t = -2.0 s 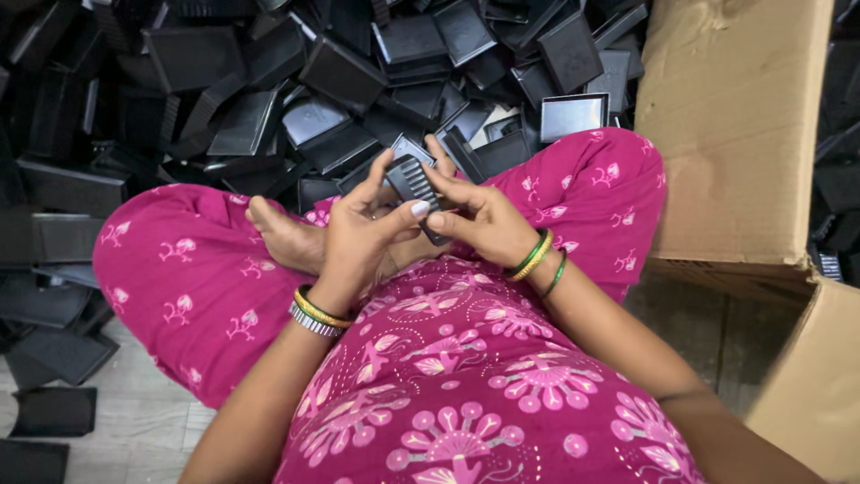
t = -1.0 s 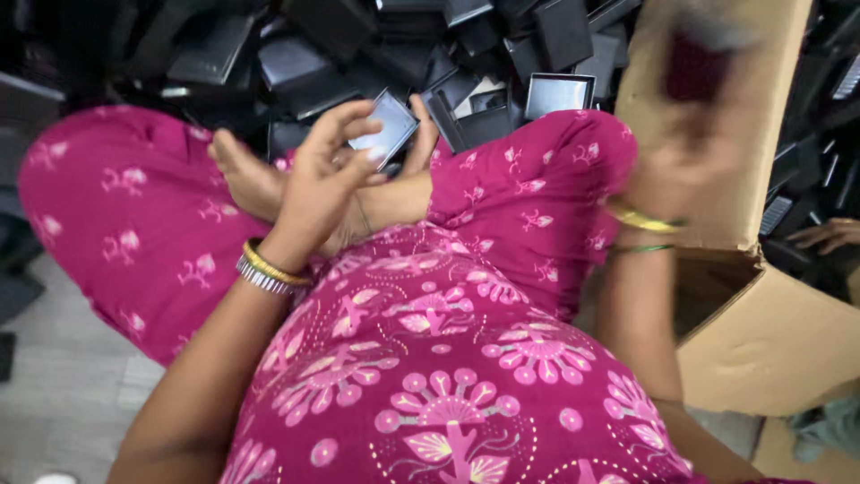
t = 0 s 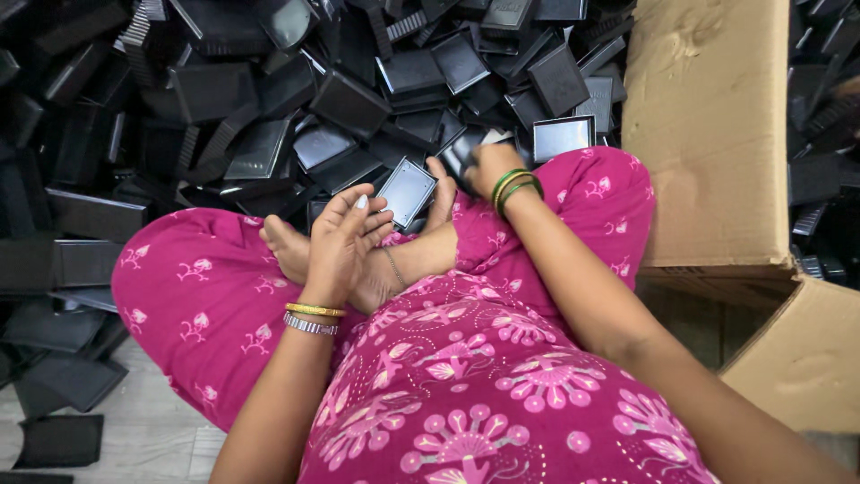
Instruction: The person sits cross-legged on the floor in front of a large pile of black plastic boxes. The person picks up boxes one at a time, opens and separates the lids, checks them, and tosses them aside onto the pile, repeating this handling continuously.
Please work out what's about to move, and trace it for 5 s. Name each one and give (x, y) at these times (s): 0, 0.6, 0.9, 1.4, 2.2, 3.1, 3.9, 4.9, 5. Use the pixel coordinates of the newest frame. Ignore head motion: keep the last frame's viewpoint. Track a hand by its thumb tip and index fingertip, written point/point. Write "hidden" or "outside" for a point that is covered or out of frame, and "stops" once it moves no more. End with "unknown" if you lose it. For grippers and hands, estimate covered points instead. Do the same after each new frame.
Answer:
black plastic box lid: (461, 155) (346, 200) (355, 206) (356, 202) (405, 215) hidden hidden hidden hidden
black ribbed plastic box base: (502, 167) (502, 167) (456, 143) (402, 200) (414, 215) hidden hidden hidden hidden
black ribbed plastic box with lid: hidden hidden hidden hidden (451, 167) (438, 161) (468, 175) (394, 201) (401, 210)
left hand: (361, 203)/(369, 190) (322, 188)/(356, 164) (301, 187)/(336, 160) (356, 208)/(343, 164) (369, 207)/(373, 185) (356, 198)/(366, 181) (357, 199)/(372, 188) (376, 208)/(367, 171) (383, 211)/(373, 173)
right hand: (468, 170)/(478, 158) (380, 144)/(384, 142) (429, 153)/(451, 153) (421, 191)/(410, 165) (416, 239)/(397, 201) (438, 186)/(442, 172) (485, 192)/(454, 157) (414, 212)/(402, 179) (409, 217)/(396, 185)

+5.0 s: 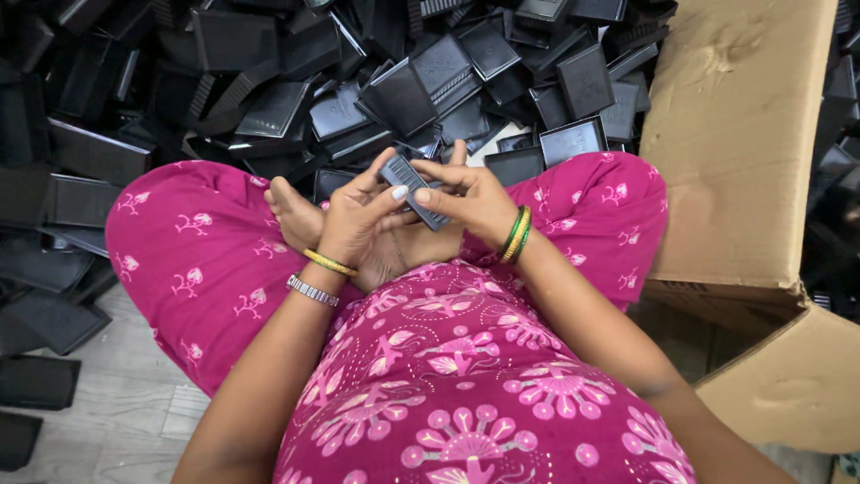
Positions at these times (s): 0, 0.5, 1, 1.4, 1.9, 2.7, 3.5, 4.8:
black ribbed plastic box with lid: (415, 190) (433, 199) hidden hidden hidden hidden hidden hidden
black ribbed plastic box with lid: (445, 74) (445, 74) (445, 74) (435, 78) (460, 139) (416, 183) hidden hidden
left hand: (397, 188)/(391, 148) (400, 194)/(406, 177) (379, 177)/(392, 161) (383, 183)/(397, 168) (408, 198)/(405, 159) (394, 180)/(393, 152) (307, 141)/(228, 79) (383, 184)/(360, 137)
right hand: (423, 198)/(413, 163) (444, 212)/(435, 173) unknown

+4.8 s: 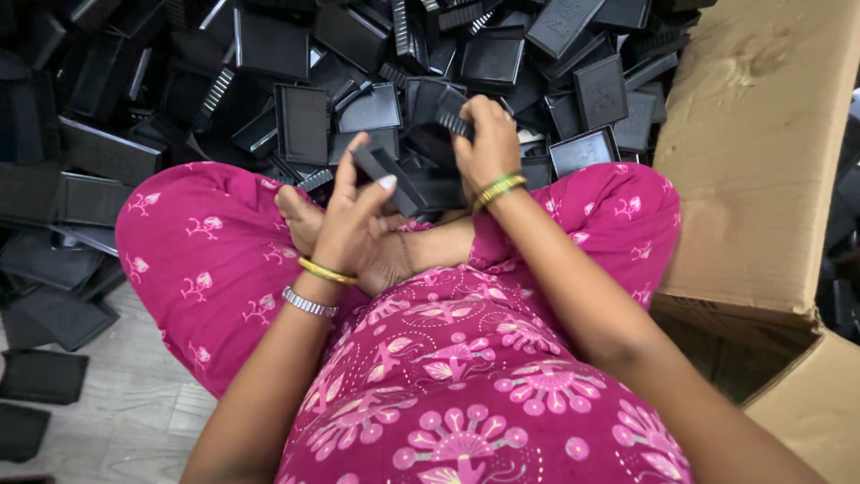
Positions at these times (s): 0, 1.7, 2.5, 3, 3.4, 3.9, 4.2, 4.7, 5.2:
black plastic box lid: hidden hidden (440, 155) (406, 182) (399, 192) (406, 191) (410, 195) (436, 211) hidden
black ribbed plastic box base: hidden (441, 143) (452, 138) (445, 199) (444, 199) (419, 188) (420, 193) (443, 208) hidden
left hand: (388, 183)/(365, 136) (370, 179)/(369, 144) (394, 177)/(391, 160) (392, 203)/(383, 146) (393, 197)/(389, 150) (409, 195)/(389, 154) (407, 197)/(394, 160) (408, 201)/(414, 173) (329, 186)/(297, 142)
right hand: (458, 129)/(465, 111) (858, 135)/outside (456, 149)/(465, 138) (446, 191)/(430, 186) (450, 188)/(435, 176) (421, 212)/(416, 171) (412, 230)/(414, 177) (445, 228)/(433, 192) (836, 166)/(836, 181)

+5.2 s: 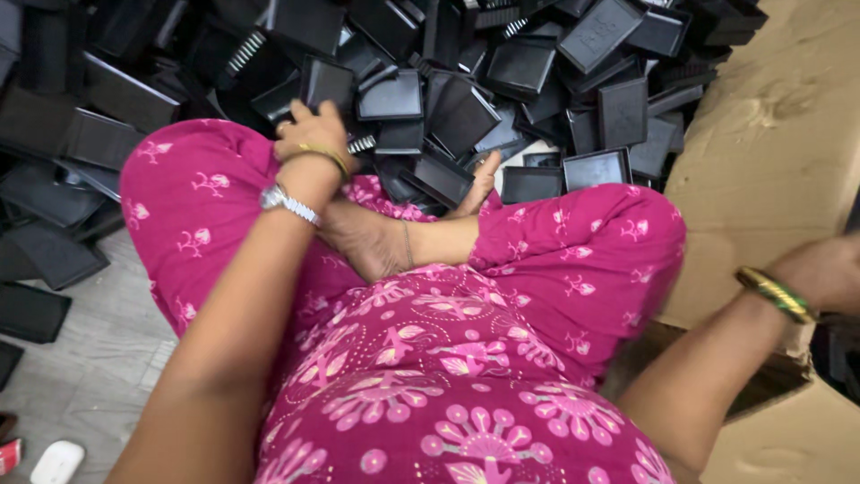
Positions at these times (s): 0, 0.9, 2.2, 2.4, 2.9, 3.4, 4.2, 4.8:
black plastic box lid: (327, 91) (453, 181) (443, 166) (447, 171) (428, 170) (450, 173) hidden hidden
black ribbed plastic box base: (352, 147) (434, 130) (475, 189) (475, 190) (448, 166) (459, 173) hidden hidden
black ribbed plastic box base: (246, 52) (246, 52) (246, 52) (246, 52) (246, 52) (246, 52) (252, 54) (472, 130)
left hand: (347, 157)/(320, 107) (434, 172)/(433, 156) (441, 188)/(446, 128) (435, 201)/(441, 137) (426, 167)/(421, 124) (452, 180)/(432, 128) (284, 110)/(273, 75) (433, 146)/(436, 118)
right hand: outside/(858, 228) (520, 137)/(477, 118) (471, 173)/(467, 156) (477, 176)/(472, 161) (463, 205)/(455, 157) (452, 210)/(455, 160) (842, 188)/outside (507, 121)/(473, 105)

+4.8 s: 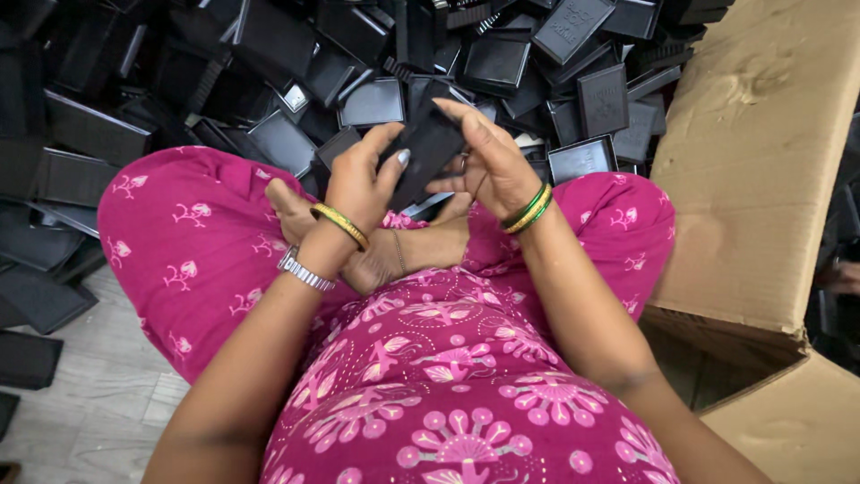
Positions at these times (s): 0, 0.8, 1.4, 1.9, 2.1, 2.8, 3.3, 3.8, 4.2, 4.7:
black plastic box lid: (419, 159) (420, 173) (425, 178) (429, 182) (438, 188) (689, 110) hidden hidden hidden hidden
black ribbed plastic box base: (433, 141) (453, 178) (449, 189) (449, 183) (447, 184) (690, 113) hidden hidden hidden hidden
black plastic box lid: hidden hidden hidden hidden hidden hidden (360, 154) (349, 133) (379, 150) (408, 171)
black ribbed plastic box base: hidden hidden hidden hidden hidden hidden hidden (423, 39) (411, 154) (416, 167)
left hand: (404, 155)/(403, 126) (414, 175)/(429, 161) (427, 187)/(409, 129) (436, 200)/(413, 139) (444, 207)/(419, 142) (398, 148)/(357, 109) (391, 186)/(361, 123) (333, 131)/(330, 108) (370, 147)/(364, 101) (406, 172)/(397, 125)
right hand: (472, 125)/(438, 111) (467, 165)/(462, 169) (450, 191)/(449, 153) (454, 181)/(447, 150) (455, 181)/(444, 155) (690, 152)/(728, 116) (631, 112)/(638, 92) (413, 72)/(430, 55) (434, 168)/(425, 142) (411, 206)/(413, 151)

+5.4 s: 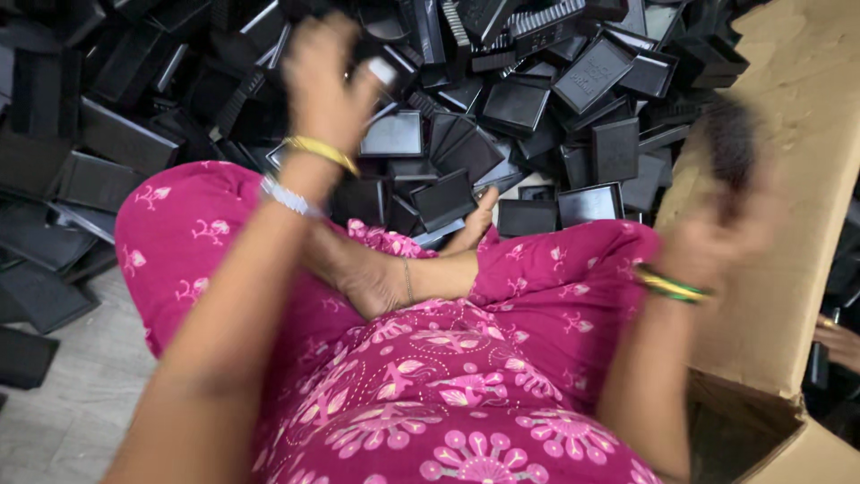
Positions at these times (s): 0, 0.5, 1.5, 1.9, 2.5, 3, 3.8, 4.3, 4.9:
black ribbed plastic box base: hidden hidden (501, 160) (547, 169) (524, 164) (459, 185) (497, 213) hidden hidden
black plastic box lid: hidden hidden hidden hidden (417, 145) (434, 204) (489, 216) hidden hidden
left hand: (371, 79)/(345, 33) (259, 31)/(238, 10) (336, 127)/(318, 82) (386, 138)/(384, 122) (408, 145)/(402, 108) (437, 205)/(426, 156) (449, 201)/(458, 173) (417, 192)/(426, 185) (393, 169)/(421, 177)

